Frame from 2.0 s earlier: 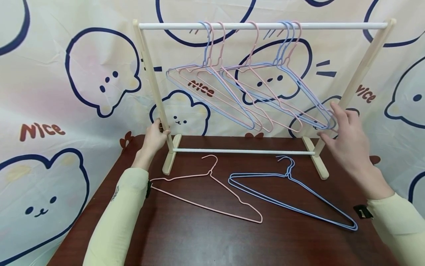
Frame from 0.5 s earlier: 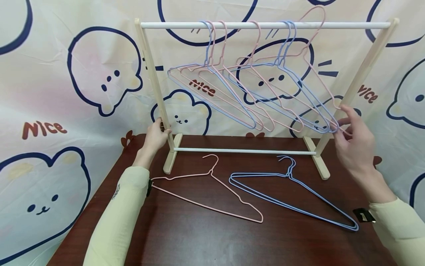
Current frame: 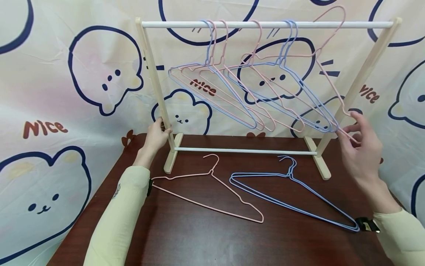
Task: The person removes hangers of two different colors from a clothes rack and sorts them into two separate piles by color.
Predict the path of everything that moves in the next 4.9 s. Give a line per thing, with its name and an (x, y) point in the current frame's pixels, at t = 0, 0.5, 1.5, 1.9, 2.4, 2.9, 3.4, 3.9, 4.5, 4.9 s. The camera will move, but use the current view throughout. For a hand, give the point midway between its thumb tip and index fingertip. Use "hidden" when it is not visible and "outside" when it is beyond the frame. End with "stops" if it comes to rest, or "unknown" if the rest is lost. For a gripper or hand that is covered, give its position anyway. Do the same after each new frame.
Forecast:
pink wire hanger: (311, 81) (312, 95) (288, 127) (273, 135) (257, 145) (236, 163) (218, 171) (211, 182) (211, 188) (211, 188)
right hand: (340, 120) (341, 134) (316, 159) (306, 167) (291, 174) (272, 185) (254, 191) (244, 199) (247, 204) (250, 202)

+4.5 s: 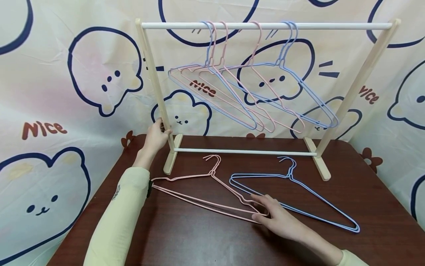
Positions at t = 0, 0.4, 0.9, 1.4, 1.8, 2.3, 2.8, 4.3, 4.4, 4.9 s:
blue wire hanger: (284, 86) (284, 86) (284, 86) (284, 86) (284, 86) (284, 86) (282, 87) (312, 81) (319, 80) (338, 89)
right hand: (247, 205) (250, 203) (263, 184) (290, 158) (315, 137) (328, 123) (322, 113) (346, 119) (351, 120) (368, 129)

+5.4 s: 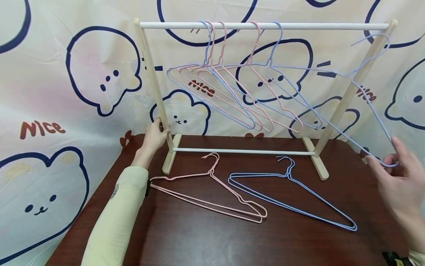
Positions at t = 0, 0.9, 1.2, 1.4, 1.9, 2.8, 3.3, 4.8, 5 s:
blue wire hanger: (343, 105) (344, 134) (330, 147) (318, 156) (299, 172) (292, 188) (292, 192) stops
right hand: (376, 147) (384, 176) (374, 185) (366, 189) (352, 203) (341, 211) (338, 212) (318, 146) (322, 140)

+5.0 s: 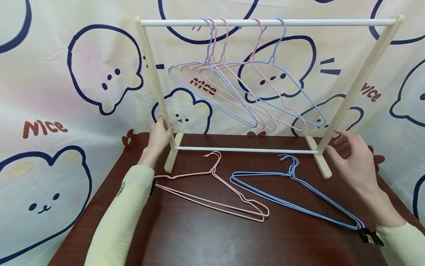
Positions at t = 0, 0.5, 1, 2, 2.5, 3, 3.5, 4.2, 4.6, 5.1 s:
blue wire hanger: (274, 83) (274, 83) (268, 84) (271, 84) (285, 80) (309, 77) (318, 96) (312, 122) (308, 141) (305, 157)
right hand: (325, 139) (313, 125) (306, 114) (306, 113) (319, 114) (339, 117) (348, 133) (345, 158) (346, 173) (349, 190)

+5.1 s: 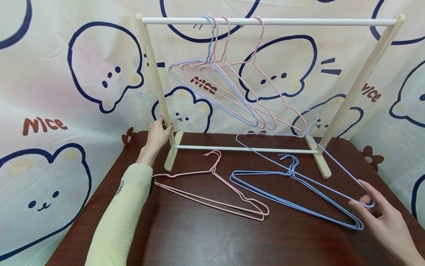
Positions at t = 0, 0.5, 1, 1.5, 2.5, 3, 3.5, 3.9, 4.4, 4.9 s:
blue wire hanger: (305, 157) (300, 171) (300, 179) (298, 185) (295, 190) stops
right hand: (349, 190) (351, 202) (354, 206) (349, 209) (342, 204) (321, 178) (312, 155) (305, 140) (295, 127) (287, 118)

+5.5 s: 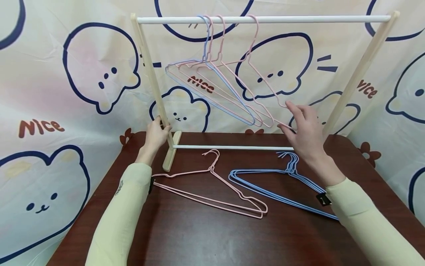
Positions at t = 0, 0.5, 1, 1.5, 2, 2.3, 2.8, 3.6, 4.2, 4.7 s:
pink wire hanger: (248, 84) (246, 85) (252, 84) (260, 85) (264, 97) (265, 104) (256, 124) (227, 157) (215, 171) (214, 174)
right hand: (279, 114) (275, 115) (280, 116) (288, 122) (292, 134) (293, 140) (286, 154) (260, 179) (247, 189) (247, 191)

